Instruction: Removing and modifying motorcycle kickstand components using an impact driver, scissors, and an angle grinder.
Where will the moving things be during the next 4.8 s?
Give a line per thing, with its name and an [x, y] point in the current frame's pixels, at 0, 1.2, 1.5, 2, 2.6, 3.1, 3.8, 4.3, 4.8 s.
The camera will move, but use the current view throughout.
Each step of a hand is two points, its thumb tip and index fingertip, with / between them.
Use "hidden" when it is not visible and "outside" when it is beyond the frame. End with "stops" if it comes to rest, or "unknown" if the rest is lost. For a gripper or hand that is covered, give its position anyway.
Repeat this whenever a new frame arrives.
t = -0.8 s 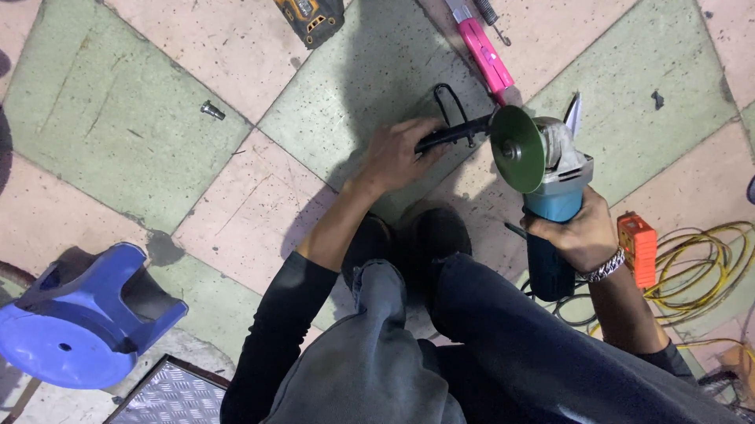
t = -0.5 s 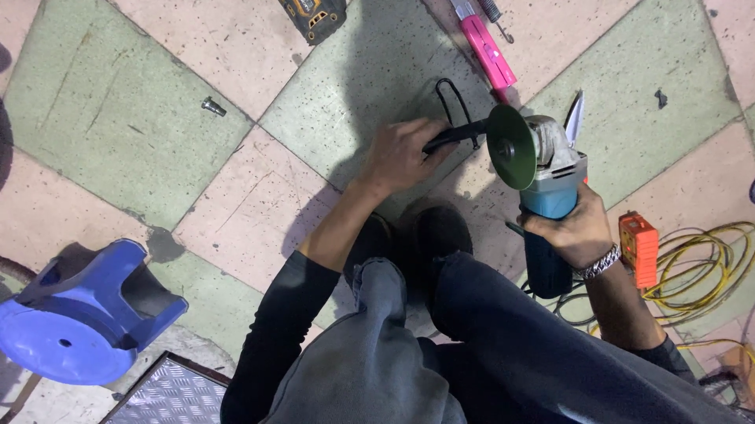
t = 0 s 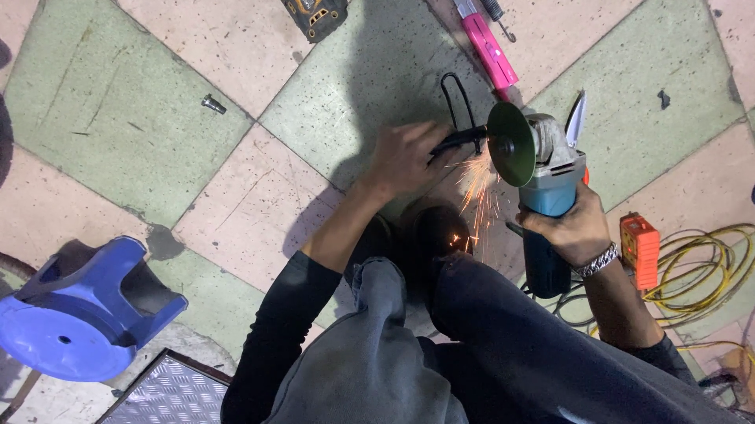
teal angle grinder with green disc: [547, 194] [553, 189] [555, 191] [563, 202] [535, 186] [531, 188] [524, 185] [559, 182] [577, 146]
black metal kickstand with wire loop: [460, 137] [462, 148] [463, 150] [445, 127] [443, 134] [442, 133] [439, 132] [418, 127] [414, 130]
left hand: [459, 151]/[452, 134] [460, 162]/[460, 145] [464, 162]/[462, 144] [439, 140]/[435, 134] [438, 137]/[428, 149] [439, 137]/[424, 148] [439, 132]/[431, 145] [414, 139]/[412, 118] [530, 263]/[554, 230]
right hand: [518, 217]/[542, 190] [525, 222]/[546, 195] [523, 222]/[546, 193] [524, 228]/[551, 194] [513, 211]/[534, 181] [510, 211]/[531, 182] [507, 211]/[526, 184] [527, 195]/[544, 176] [550, 150]/[557, 139]

